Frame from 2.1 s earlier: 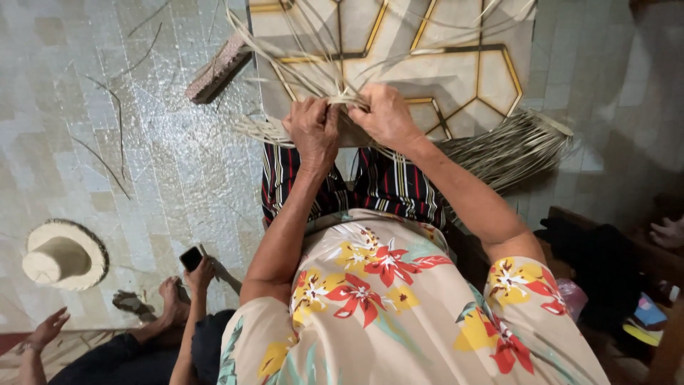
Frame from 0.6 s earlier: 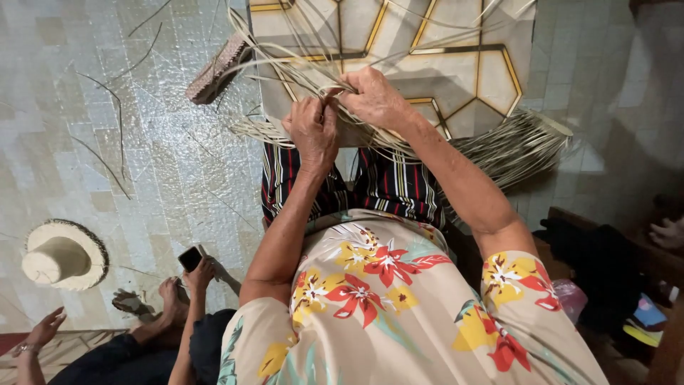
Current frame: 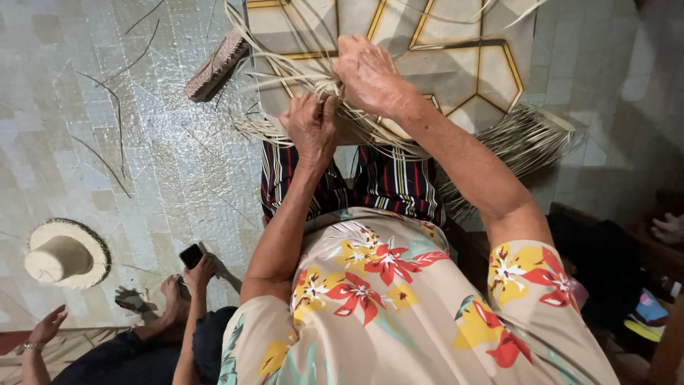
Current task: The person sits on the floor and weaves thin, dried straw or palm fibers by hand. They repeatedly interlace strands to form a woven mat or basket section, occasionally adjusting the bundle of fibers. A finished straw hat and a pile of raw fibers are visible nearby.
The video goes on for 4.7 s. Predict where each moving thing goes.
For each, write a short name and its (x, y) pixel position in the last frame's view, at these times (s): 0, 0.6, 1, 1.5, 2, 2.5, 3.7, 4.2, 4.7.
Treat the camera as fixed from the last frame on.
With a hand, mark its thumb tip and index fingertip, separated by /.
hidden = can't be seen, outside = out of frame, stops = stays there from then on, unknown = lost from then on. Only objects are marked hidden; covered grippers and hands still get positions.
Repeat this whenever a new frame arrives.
partly woven bunch of straw strands: (335, 96) (339, 106) (341, 106) (335, 108) (335, 106) (334, 105) (340, 110) (347, 118) (350, 134)
left hand: (335, 96)/(329, 108) (335, 102)/(331, 105) (338, 102)/(332, 104) (305, 80)/(307, 86) (242, 57)/(238, 73) (335, 143)/(333, 134) (336, 107)/(336, 100) (304, 144)/(298, 135) (311, 77)/(327, 90)
right hand: (345, 78)/(349, 85) (392, 114)/(382, 97) (434, 117)/(498, 71) (346, 117)/(341, 115) (343, 113)/(341, 118) (337, 113)/(337, 116) (342, 139)/(344, 95) (349, 125)/(357, 145) (372, 150)/(373, 152)

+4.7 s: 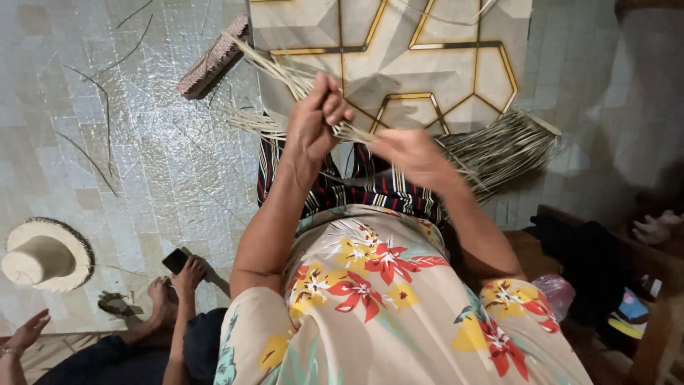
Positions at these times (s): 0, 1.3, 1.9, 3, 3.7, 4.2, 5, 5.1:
partly woven bunch of straw strands: (355, 133) (378, 97) (371, 93) (371, 96) (376, 86) (373, 75) (392, 89) (392, 89)
long thin pair of straw strips: (457, 22) (457, 22) (457, 22) (457, 22) (457, 22) (481, 17) (369, 101) (364, 117)
right hand: (376, 149)/(377, 151) (377, 111)/(377, 127) (369, 112)/(378, 127) (369, 112)/(377, 124) (467, 119)/(468, 127) (424, 25)/(431, 33) (382, 142)/(386, 146) (401, 154)/(403, 156)

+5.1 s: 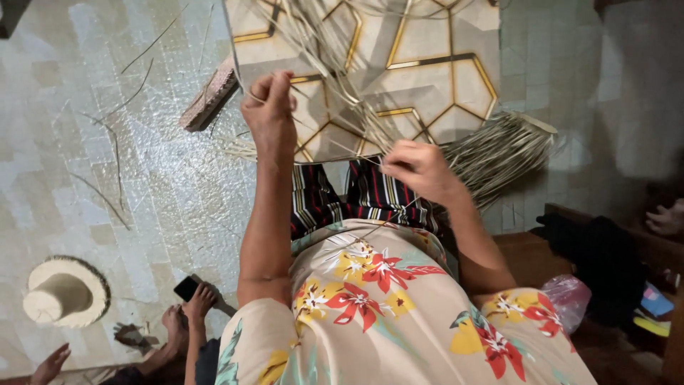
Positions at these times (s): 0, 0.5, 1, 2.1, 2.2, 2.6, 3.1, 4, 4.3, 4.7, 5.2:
partly woven bunch of straw strands: (355, 103) (355, 103) (355, 103) (355, 103) (355, 103) (355, 103) (355, 103) (353, 118) (350, 124) stops
long thin pair of straw strips: (344, 137) (344, 142) (348, 140) (348, 132) (349, 119) (374, 149) (387, 122) (387, 102) (386, 107) (383, 108) (393, 114)
left hand: (286, 75)/(289, 76) (217, 50)/(215, 52) (218, 50)/(148, 50) (287, 109)/(284, 111) (276, 105)/(268, 108) (377, 155)/(372, 151) (312, 145)/(311, 148) (323, 120)/(321, 120) (337, 126)/(337, 124) (339, 127)/(339, 123) (340, 129)/(341, 128)
right hand: (382, 168)/(384, 170) (461, 206)/(461, 206) (469, 188)/(466, 185) (402, 166)/(403, 162) (398, 162)/(395, 158) (375, 152)/(373, 152) (471, 100)/(467, 104) (365, 135)/(361, 126) (362, 140)/(353, 134) (355, 145)/(353, 140) (345, 143)/(347, 138)

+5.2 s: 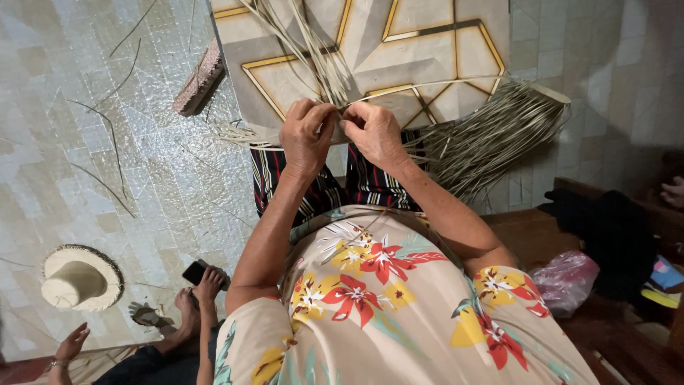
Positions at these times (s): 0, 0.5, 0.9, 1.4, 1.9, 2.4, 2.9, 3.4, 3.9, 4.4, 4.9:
partly woven bunch of straw strands: (339, 107) (337, 104) (334, 99) (329, 97) (325, 92) (331, 101) (333, 100) (335, 101) (332, 95) (328, 91) (328, 88)
long thin pair of straw strips: (390, 91) (407, 85) (418, 85) (413, 88) (413, 92) (399, 77) (409, 83) hidden hidden hidden hidden
right hand: (341, 124)/(343, 120) (345, 108)/(337, 108) (339, 99)/(337, 98) (336, 91)/(341, 104) (329, 93)/(335, 96) (336, 122)/(342, 121) (342, 105)/(350, 97) (344, 115)/(345, 108) (339, 99)/(335, 101) (333, 91)/(347, 95) (332, 91)/(347, 96)

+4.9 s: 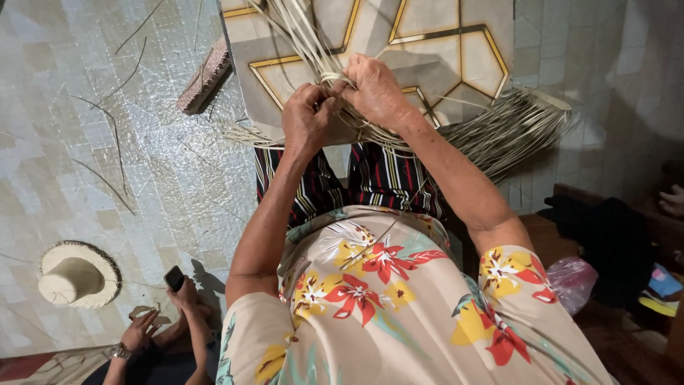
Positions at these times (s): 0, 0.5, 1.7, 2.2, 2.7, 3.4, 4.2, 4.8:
partly woven bunch of straw strands: (335, 88) (333, 88) (338, 94) (340, 95) (331, 90) (324, 84) (335, 103) (338, 105)
right hand: (338, 91)/(353, 95) (337, 92)/(340, 89) (345, 108)/(360, 109) (342, 111)/(354, 115) (328, 101)/(322, 100) (326, 89)/(326, 87) (429, 89)/(437, 61) (338, 124)/(342, 97)

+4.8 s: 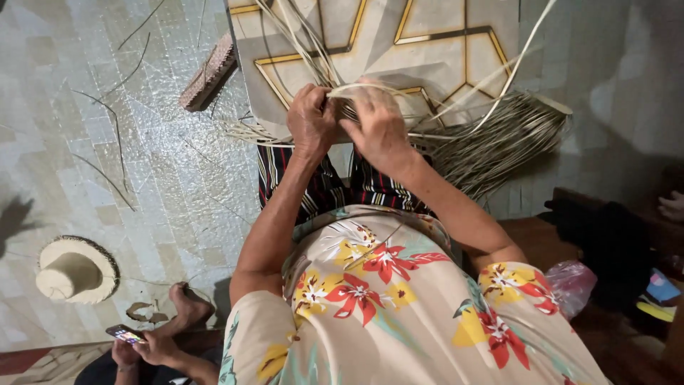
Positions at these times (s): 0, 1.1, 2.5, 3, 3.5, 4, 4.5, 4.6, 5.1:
partly woven bunch of straw strands: (342, 105) (337, 104) (340, 106) (345, 105) (341, 117) (338, 145) (356, 147) (361, 141) (356, 110)
left hand: (332, 100)/(331, 96) (322, 99)/(316, 105) (332, 106)/(329, 104) (334, 107)/(330, 109) (332, 123)/(330, 125) (316, 141)/(346, 128) (278, 59)/(269, 50) (217, 11)/(207, 7) (309, 103)/(310, 94)
right hand: (341, 123)/(346, 97) (354, 116)/(346, 94) (358, 97)/(353, 96) (538, 74)/(581, 73) (356, 148)/(365, 136) (353, 154)/(358, 174) (369, 159)/(372, 173) (375, 154)/(378, 167) (365, 123)/(372, 140)

